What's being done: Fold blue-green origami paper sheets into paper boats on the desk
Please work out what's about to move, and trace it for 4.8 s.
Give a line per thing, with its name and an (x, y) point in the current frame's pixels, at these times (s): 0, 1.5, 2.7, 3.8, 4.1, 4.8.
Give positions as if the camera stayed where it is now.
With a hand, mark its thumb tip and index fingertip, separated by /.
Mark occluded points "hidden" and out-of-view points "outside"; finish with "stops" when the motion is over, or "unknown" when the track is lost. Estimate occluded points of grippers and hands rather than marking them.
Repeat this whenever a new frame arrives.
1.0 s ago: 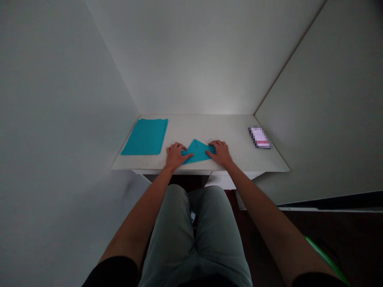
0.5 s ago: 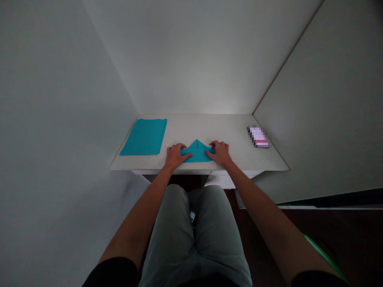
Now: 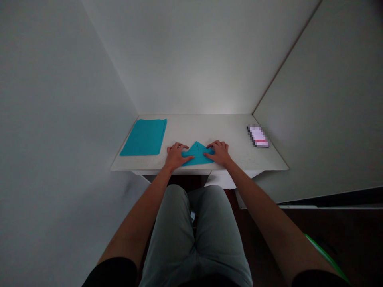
left hand: (193, 156)/(188, 148) (182, 148)/(184, 146) (182, 148)/(183, 143) (182, 150)/(185, 147) (181, 150)/(185, 148) (185, 149)/(188, 146)
right hand: (204, 154)/(207, 148) (209, 147)/(207, 144) (210, 147)/(207, 145) (213, 144)/(215, 144) (211, 146)/(212, 143) (216, 147)/(212, 144)

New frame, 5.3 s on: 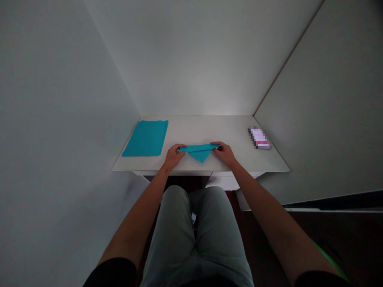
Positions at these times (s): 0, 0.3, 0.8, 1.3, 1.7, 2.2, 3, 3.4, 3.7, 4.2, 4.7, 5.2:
blue-green origami paper: (200, 151) (200, 144) (199, 143) (198, 144) (198, 143) (198, 144) (199, 146) (199, 149) (196, 152) (195, 147) (197, 149) (198, 153)
left hand: (183, 152)/(186, 147) (186, 148)/(184, 147) (187, 148)/(185, 148) (187, 150)/(186, 148) (187, 150)/(186, 148) (185, 150)/(184, 149) (187, 151)/(185, 150) (192, 157)/(188, 144) (191, 154)/(189, 143) (186, 150)/(187, 146) (189, 152)/(190, 148) (189, 150)/(187, 149)
right hand: (212, 149)/(210, 144) (211, 146)/(213, 147) (212, 146)/(212, 145) (211, 148)/(210, 143) (211, 147)/(210, 143) (209, 149)/(210, 145) (208, 149)/(210, 144) (206, 152)/(205, 144) (205, 155)/(201, 151) (204, 156)/(201, 147) (208, 150)/(206, 150) (208, 149)/(208, 150)

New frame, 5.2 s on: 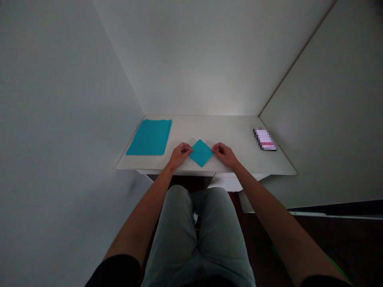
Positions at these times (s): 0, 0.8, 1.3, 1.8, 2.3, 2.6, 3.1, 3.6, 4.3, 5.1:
blue-green origami paper: (201, 153) (202, 153) (205, 152) (207, 147) (211, 156) (211, 156) (211, 156) (208, 153) (207, 148) (209, 148)
left hand: (192, 150)/(191, 149) (194, 153)/(194, 147) (196, 150)/(195, 151) (204, 150)/(203, 150) (210, 155)/(208, 155) (211, 157)/(207, 153) (209, 157)/(207, 150) (201, 152)/(205, 146) (204, 151)/(200, 142) (202, 146)/(203, 148)

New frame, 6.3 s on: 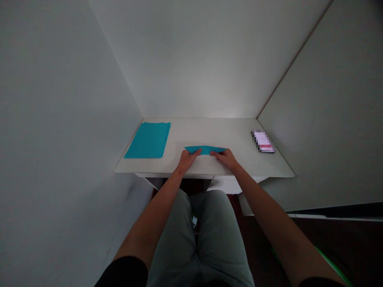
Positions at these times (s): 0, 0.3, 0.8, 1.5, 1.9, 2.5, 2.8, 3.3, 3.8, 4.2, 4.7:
blue-green origami paper: (205, 150) (203, 149) (204, 151) (199, 150) (212, 137) (242, 129) stops
left hand: (201, 149)/(199, 153) (190, 142)/(190, 151) (188, 141)/(190, 150) (185, 141)/(187, 149) (183, 141)/(187, 144) (188, 143)/(192, 147) (190, 145)/(189, 146) (158, 157)/(156, 151) (153, 153)/(153, 151) (148, 155)/(150, 147) (150, 152)/(152, 152)
right hand: (210, 152)/(213, 156) (210, 151)/(211, 158) (224, 142)/(213, 144) (211, 153)/(209, 152) (219, 145)/(217, 145) (235, 146)/(237, 136) (219, 153)/(218, 146) (220, 152)/(219, 147) stops

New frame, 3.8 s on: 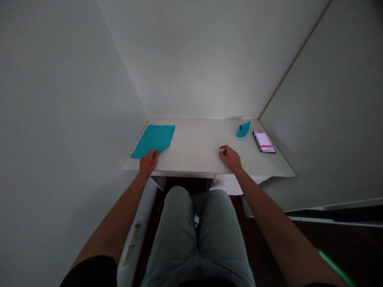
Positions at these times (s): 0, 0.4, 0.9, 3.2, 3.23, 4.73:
blue-green origami paper: (154, 140) (154, 139) (154, 139) (204, 150) stops
left hand: (157, 152)/(158, 151) (153, 154)/(155, 147) (154, 152)/(156, 151) (185, 158)/(192, 154) (186, 158)/(192, 154) (196, 158)/(194, 151)
right hand: (221, 152)/(220, 149) (221, 152)/(220, 149) (221, 152)/(220, 150) (216, 161)/(213, 154) (216, 161)/(212, 154) (210, 159)/(212, 151)

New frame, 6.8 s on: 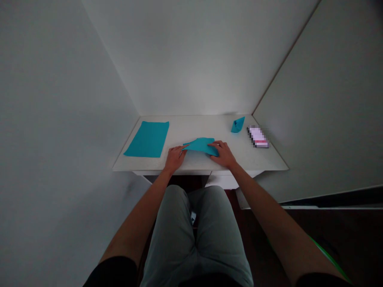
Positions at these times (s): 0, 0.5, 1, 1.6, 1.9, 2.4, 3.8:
blue-green origami paper: (201, 146) (195, 147) (196, 146) (198, 152) stops
left hand: (185, 150)/(189, 146) (176, 142)/(175, 151) (184, 146)/(180, 146) (184, 152)/(186, 145) (190, 159)/(193, 153) (195, 165)/(196, 154) (192, 157)/(193, 155)
right hand: (209, 155)/(208, 145) (209, 150)/(208, 151) (209, 150)/(210, 150) (210, 152)/(211, 144) (209, 153)/(207, 147) (209, 153)/(205, 150) (207, 156)/(205, 153)

